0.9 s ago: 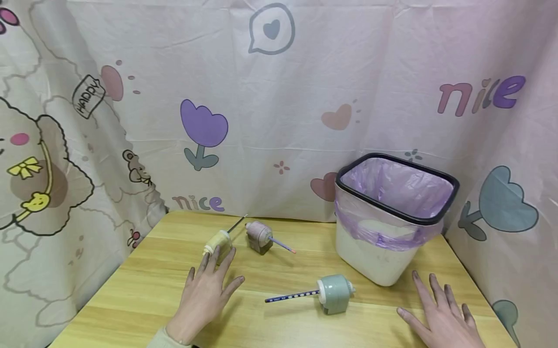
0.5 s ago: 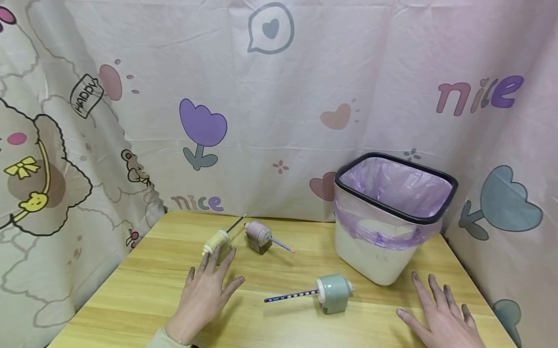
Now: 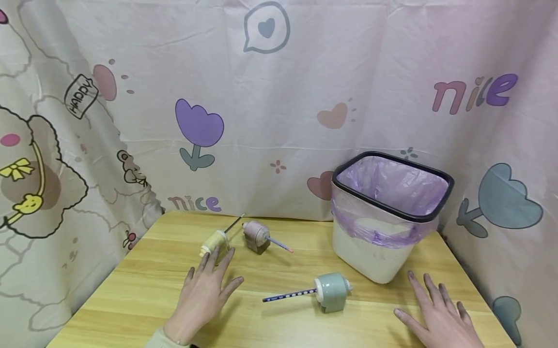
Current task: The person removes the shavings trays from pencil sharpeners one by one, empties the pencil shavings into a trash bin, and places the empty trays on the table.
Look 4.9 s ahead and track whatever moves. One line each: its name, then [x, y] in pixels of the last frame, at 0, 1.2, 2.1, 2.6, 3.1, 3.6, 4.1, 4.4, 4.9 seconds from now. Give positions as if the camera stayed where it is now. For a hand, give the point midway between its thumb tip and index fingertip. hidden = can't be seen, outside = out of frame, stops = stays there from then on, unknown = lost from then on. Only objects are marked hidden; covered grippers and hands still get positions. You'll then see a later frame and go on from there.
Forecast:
green pencil sharpener with blue pencil: [331, 292] [331, 292] [331, 292] [331, 291] [331, 292] [334, 295] [340, 294] [343, 288] [342, 285]
left hand: [230, 266] [247, 278] [258, 291] [260, 295] [253, 288] [256, 284] [272, 298] [279, 299] [290, 294]
right hand: [399, 292] [362, 295] [334, 286] [327, 288] [326, 292] [329, 295] [336, 292] [340, 288] [340, 285]

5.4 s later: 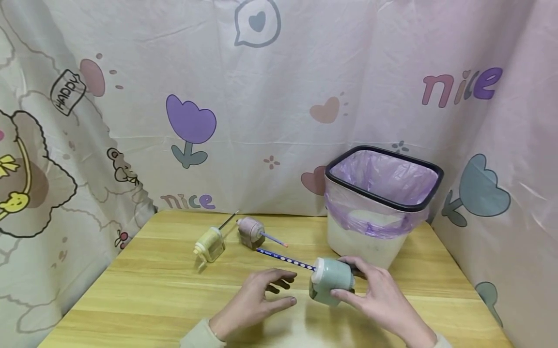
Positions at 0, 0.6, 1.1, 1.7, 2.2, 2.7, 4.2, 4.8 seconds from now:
green pencil sharpener with blue pencil: [331, 280] [322, 287] [318, 291] [313, 292] [314, 290] [313, 291] [311, 294] [311, 295]
clear shavings tray: hidden [304, 300] [299, 302] [295, 300] [296, 299] [295, 300] [293, 303] [293, 304]
left hand: [291, 290] [297, 296] [298, 304] [298, 300] [297, 298] [296, 299] [293, 302] [292, 303]
right hand: [329, 279] [317, 286] [314, 290] [311, 291] [313, 289] [312, 290] [309, 295] [309, 295]

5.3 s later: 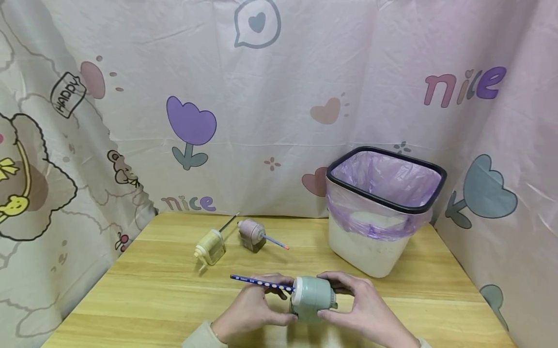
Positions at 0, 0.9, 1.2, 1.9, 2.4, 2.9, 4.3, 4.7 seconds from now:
green pencil sharpener with blue pencil: [312, 298] [315, 297] [316, 296] [319, 294] [320, 293] [321, 291] [329, 287] [333, 285]
clear shavings tray: [294, 306] [294, 306] [294, 303] [294, 301] [295, 299] [295, 298] [293, 287] [290, 284]
left hand: [293, 305] [293, 304] [291, 304] [290, 301] [288, 298] [287, 297] [279, 291] [277, 288]

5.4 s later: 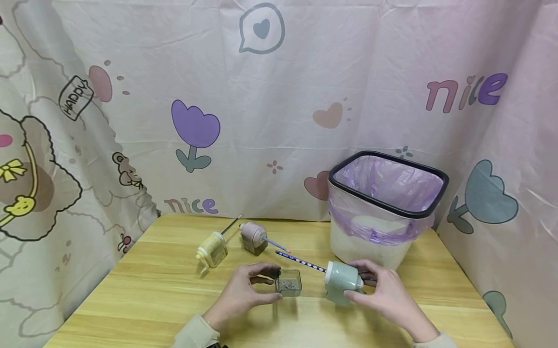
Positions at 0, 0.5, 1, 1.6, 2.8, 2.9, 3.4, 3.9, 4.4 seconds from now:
green pencil sharpener with blue pencil: [342, 282] [343, 285] [343, 291] [341, 299] [337, 312] [337, 313] stops
clear shavings tray: [289, 282] [287, 280] [285, 279] [283, 276] [282, 274] [281, 273] [279, 269] [278, 257] [282, 241]
left hand: [275, 286] [273, 284] [271, 281] [269, 279] [268, 278] [268, 277] [263, 272] [263, 261] [266, 244]
right hand: [342, 282] [344, 284] [343, 291] [341, 300] [338, 315] [338, 316] [345, 294] [382, 260] [413, 245]

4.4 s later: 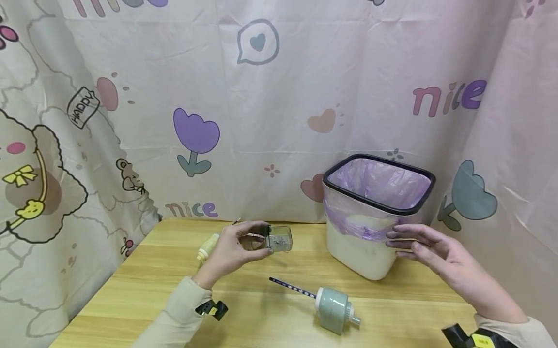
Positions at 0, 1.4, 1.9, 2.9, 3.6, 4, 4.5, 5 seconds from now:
clear shavings tray: [279, 239] [295, 195] [303, 187] [318, 179] [334, 172] [339, 171] [348, 173] [353, 171]
left hand: [264, 242] [281, 197] [292, 189] [306, 179] [323, 169] [332, 168] [343, 173] [344, 167]
right hand: [401, 239] [438, 193] [434, 185] [428, 181] stops

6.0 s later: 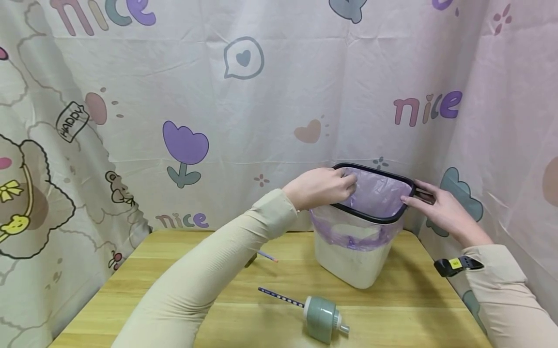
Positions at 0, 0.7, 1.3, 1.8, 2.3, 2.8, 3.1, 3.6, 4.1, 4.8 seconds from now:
clear shavings tray: [345, 176] [347, 176] [336, 180] [307, 185] [282, 203] [271, 229] [265, 243] [264, 263] [266, 282] [269, 302]
left hand: [342, 183] [340, 183] [328, 176] [300, 187] [270, 205] [256, 233] [250, 248] [249, 268] [252, 286] [257, 307]
right hand: [407, 189] [407, 189] [408, 189] [409, 190] [409, 191] [411, 193] [413, 199] [412, 206] [412, 210] [408, 214]

